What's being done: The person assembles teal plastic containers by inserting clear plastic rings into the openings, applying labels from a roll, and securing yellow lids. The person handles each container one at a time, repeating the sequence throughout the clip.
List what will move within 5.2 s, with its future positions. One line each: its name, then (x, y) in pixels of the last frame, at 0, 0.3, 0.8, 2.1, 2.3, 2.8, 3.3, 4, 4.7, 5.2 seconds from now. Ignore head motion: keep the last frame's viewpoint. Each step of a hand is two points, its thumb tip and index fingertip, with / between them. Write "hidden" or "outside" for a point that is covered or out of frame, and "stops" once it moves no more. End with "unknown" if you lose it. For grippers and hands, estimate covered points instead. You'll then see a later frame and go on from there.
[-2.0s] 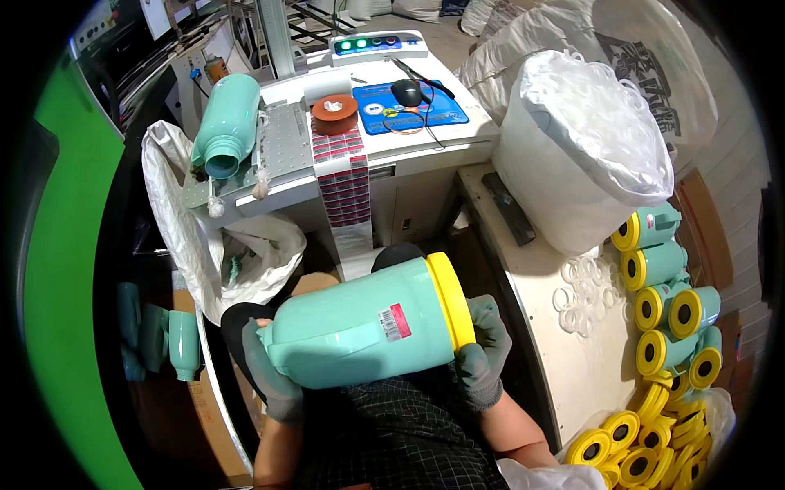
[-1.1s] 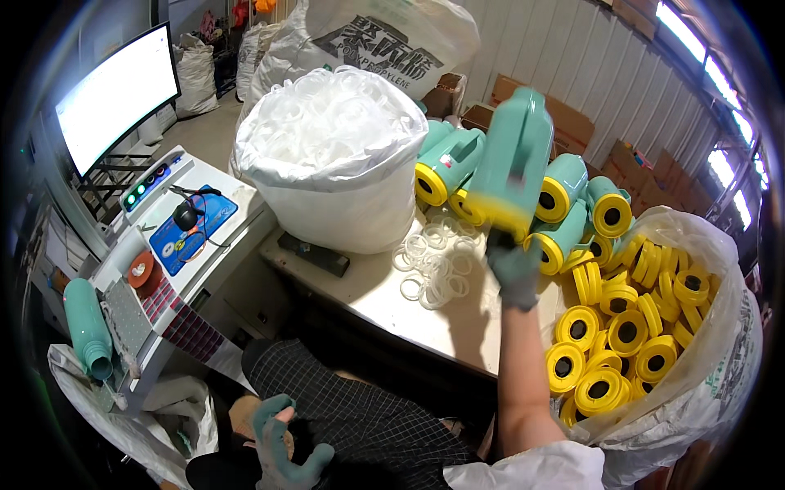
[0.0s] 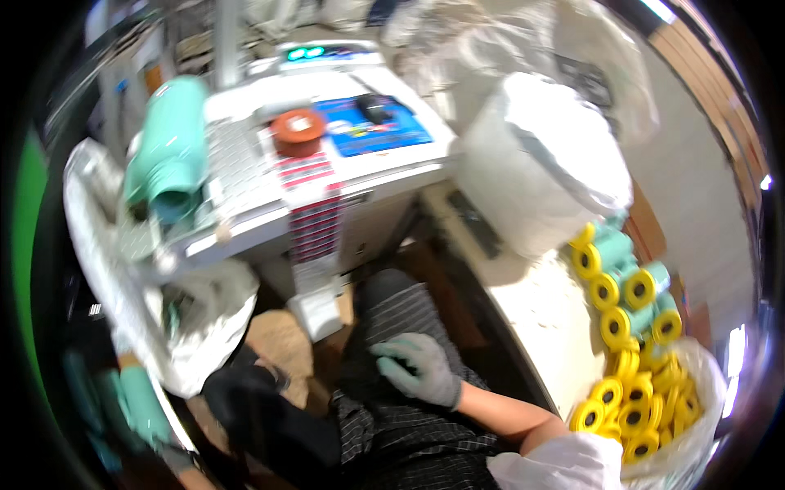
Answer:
teal plastic container: (145, 407) (133, 365) (448, 421) (477, 388) (481, 389) (476, 389) (444, 391) (443, 398) (438, 413) (456, 320)
clear plastic ring: hidden hidden hidden hidden (534, 313) (423, 357) (400, 405) hidden hidden hidden
left hand: (141, 408)/(135, 411) (174, 429)/(152, 429) (461, 408)/(465, 372) (421, 433)/(411, 380) (433, 429)/(438, 378) (414, 409)/(430, 373) (398, 430)/(391, 411) (388, 408)/(387, 392) (448, 384)/(438, 356) (332, 199)/(324, 192)
right hand: (383, 364)/(379, 349) (388, 381)/(378, 366) (461, 405)/(452, 393) (469, 335)/(469, 330) (533, 317)/(534, 315) (429, 388)/(427, 374) (411, 442)/(410, 411) (395, 438)/(401, 418) (484, 388)/(460, 379) (469, 394)/(495, 342)

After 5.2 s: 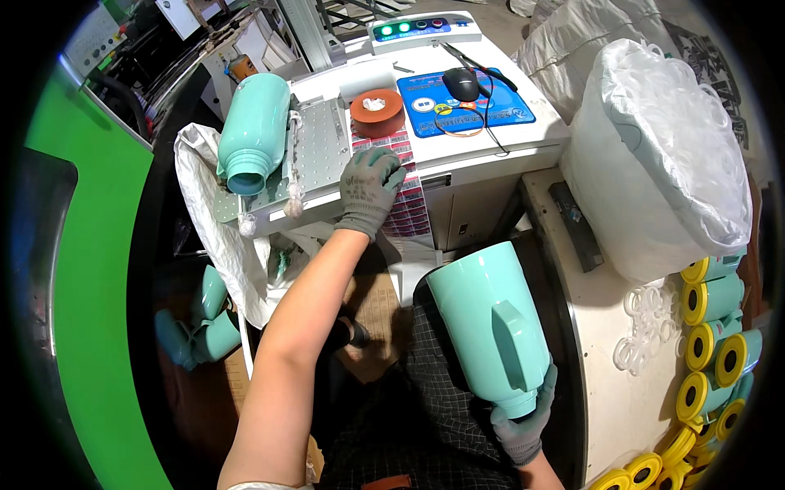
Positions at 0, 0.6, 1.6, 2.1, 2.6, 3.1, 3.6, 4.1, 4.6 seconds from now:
teal plastic container: (254, 130) (254, 130) (231, 181) (342, 410) (347, 408) (374, 395) (354, 372) (373, 380) (379, 386)
teal plastic container: (491, 326) (480, 332) (476, 206) (266, 123) (241, 140) (254, 129) stops
yellow lid: hidden hidden hidden hidden hidden hidden (641, 432) (457, 364) (485, 360)
red and white label: hidden (440, 308) (430, 141) hidden hidden hidden hidden hidden hidden
left hand: (402, 174)/(393, 167) (426, 311)/(426, 306) (262, 243)/(244, 213) (373, 410)/(340, 356) (338, 411)/(337, 353) (329, 365)/(326, 313) (262, 332)/(279, 312) (324, 369)/(328, 353) (275, 360)/(295, 356)
right hand: (493, 409)/(552, 359) (475, 410)/(527, 381) (486, 311)/(551, 252) (271, 177)/(241, 162) (244, 229)/(232, 197) (635, 431)/(648, 431) (631, 438)/(653, 425) (449, 401)/(465, 355) (489, 399)/(494, 343)

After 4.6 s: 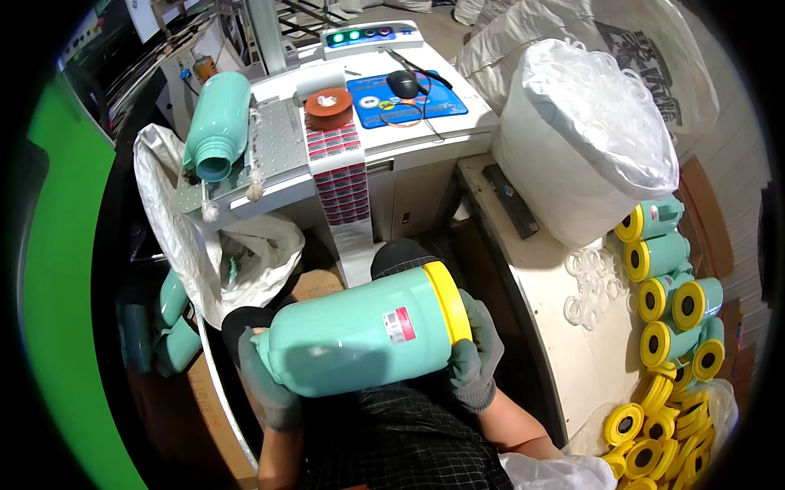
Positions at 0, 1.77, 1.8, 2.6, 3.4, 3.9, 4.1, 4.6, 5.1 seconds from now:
teal plastic container: (179, 345) (180, 348) (181, 348) (179, 350) (408, 364) (380, 355) (356, 369) (333, 393) (371, 358)
teal plastic cross-shaped scrap: hidden hidden hidden hidden (413, 360) (408, 329) (406, 316) (400, 283) hidden
left hand: (248, 336)/(267, 331) (167, 358)/(173, 368) (169, 360)/(175, 370) (179, 371)/(180, 371) (428, 384)/(414, 331) (420, 395)/(437, 341) (430, 408)/(446, 345) (391, 434)/(408, 386) (367, 390)/(360, 335)
right hand: (459, 337)/(454, 292) (365, 346)/(357, 343) (364, 350)/(355, 347) (348, 365)/(341, 361) (466, 359)/(453, 345) (417, 378)/(409, 372) (436, 397)/(431, 395) (384, 291)/(391, 251) (489, 304)/(491, 297)

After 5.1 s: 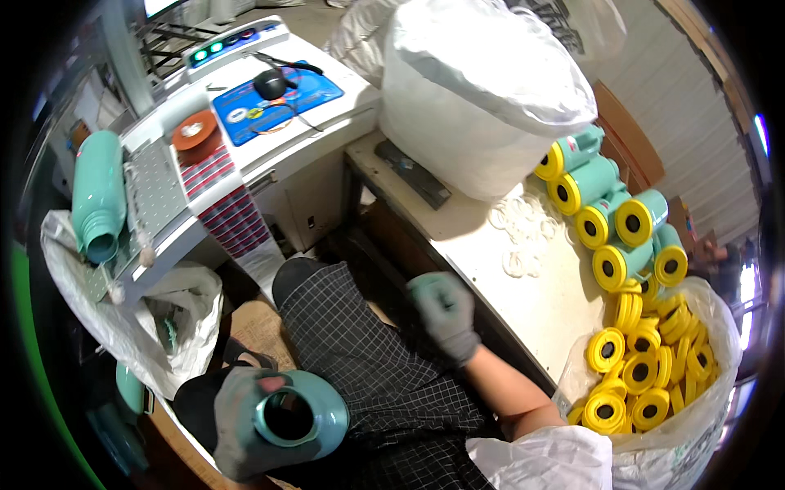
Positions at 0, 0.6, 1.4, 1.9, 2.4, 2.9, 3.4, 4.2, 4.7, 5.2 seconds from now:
teal plastic container: (302, 414) (338, 410) (289, 423) (284, 435) (323, 414) (375, 300) (363, 288) (359, 299) (364, 286) (354, 255)
clear plastic ring: hidden (526, 262) (302, 384) hidden hidden hidden hidden hidden hidden hidden
red and white label: hidden hidden hidden hidden hidden hidden (201, 219) (311, 289) (293, 281) (333, 207)
left hand: (323, 431)/(287, 384) (318, 412)/(303, 368) (331, 414)/(298, 394) (291, 385)/(286, 368) (330, 374)/(308, 340) (245, 258)/(217, 248) (205, 229)/(191, 214) (300, 299)/(304, 293) (259, 312)/(254, 330) (122, 275)/(101, 243)
right hand: (415, 293)/(415, 285) (515, 265)/(521, 263) (339, 430)/(320, 399) (317, 427)/(311, 408) (365, 406)/(380, 389) (480, 321)/(452, 293) (419, 354)/(446, 286) (401, 373)/(433, 322) (394, 368)/(411, 318) (410, 332)/(449, 259)

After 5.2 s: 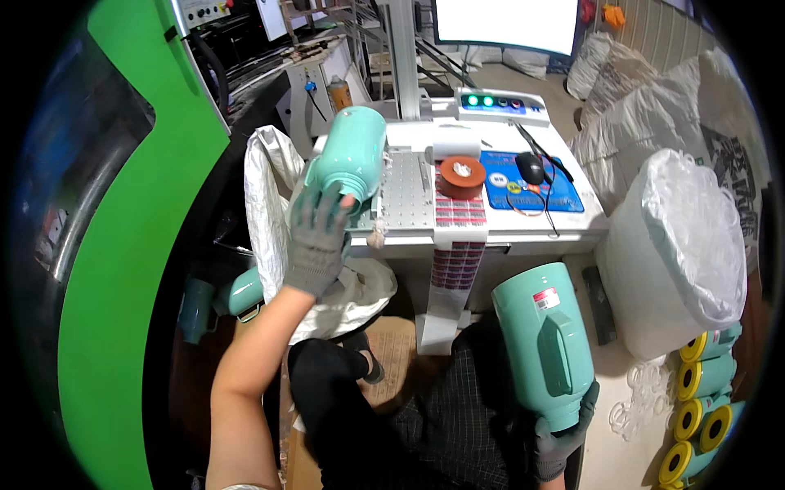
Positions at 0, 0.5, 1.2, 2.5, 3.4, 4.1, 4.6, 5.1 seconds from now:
teal plastic container: (350, 157) (342, 328) (388, 424) (409, 386) (458, 395) (510, 438) hidden hidden
teal plastic container: (545, 343) (468, 200) (371, 148) (359, 157) stops
yellow lid: hidden hidden hidden (612, 421) (536, 382) (546, 389) hidden hidden
red and white label: hidden hidden hidden (437, 404) (490, 382) (689, 388) hidden hidden
red and white label: (546, 299) (425, 159) hidden hidden hidden hidden hidden hidden
left hand: (343, 231)/(349, 197) (358, 398)/(310, 322) (404, 437)/(408, 378) (330, 327)/(347, 317) (362, 377)/(361, 359) (446, 457)/(447, 420) (515, 477)/(547, 426) (379, 399)/(361, 371)
right hand: (538, 419)/(594, 383) (484, 285)/(513, 223) (358, 203)/(349, 185) (626, 424)/(630, 413) (537, 407)/(538, 378) (548, 407)/(542, 397) unknown

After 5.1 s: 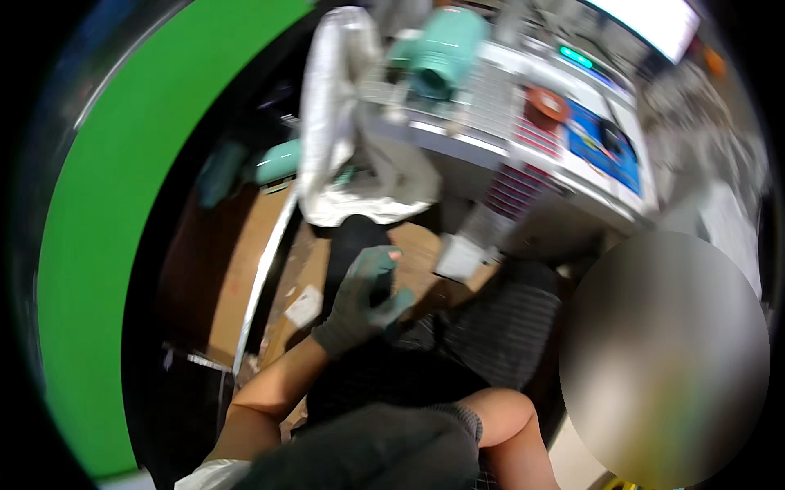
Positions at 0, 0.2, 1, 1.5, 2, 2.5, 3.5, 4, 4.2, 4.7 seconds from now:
teal plastic container: (280, 162) (280, 162) (283, 184) (428, 311) (458, 339) (466, 334) (494, 346) (493, 336) (490, 327) (473, 320)
clear plastic ring: hidden hidden hidden hidden hidden hidden (605, 392) (518, 318) (489, 326) hidden
left hand: (399, 297)/(390, 259) (282, 250)/(276, 244) (272, 212)/(272, 211) (426, 359)/(429, 344) (484, 402)/(529, 347) (457, 391)/(485, 338) (470, 368)/(513, 328) (481, 370)/(512, 332) (468, 363)/(477, 333) (454, 324)/(464, 306)
right hand: outside (311, 439)/(273, 457) (405, 298)/(385, 309) (482, 362)/(490, 335) (488, 398)/(486, 388) (591, 361)/(583, 351) (598, 401)/(604, 398) (498, 353)/(513, 342) (466, 362)/(487, 337) (435, 355)/(459, 344)

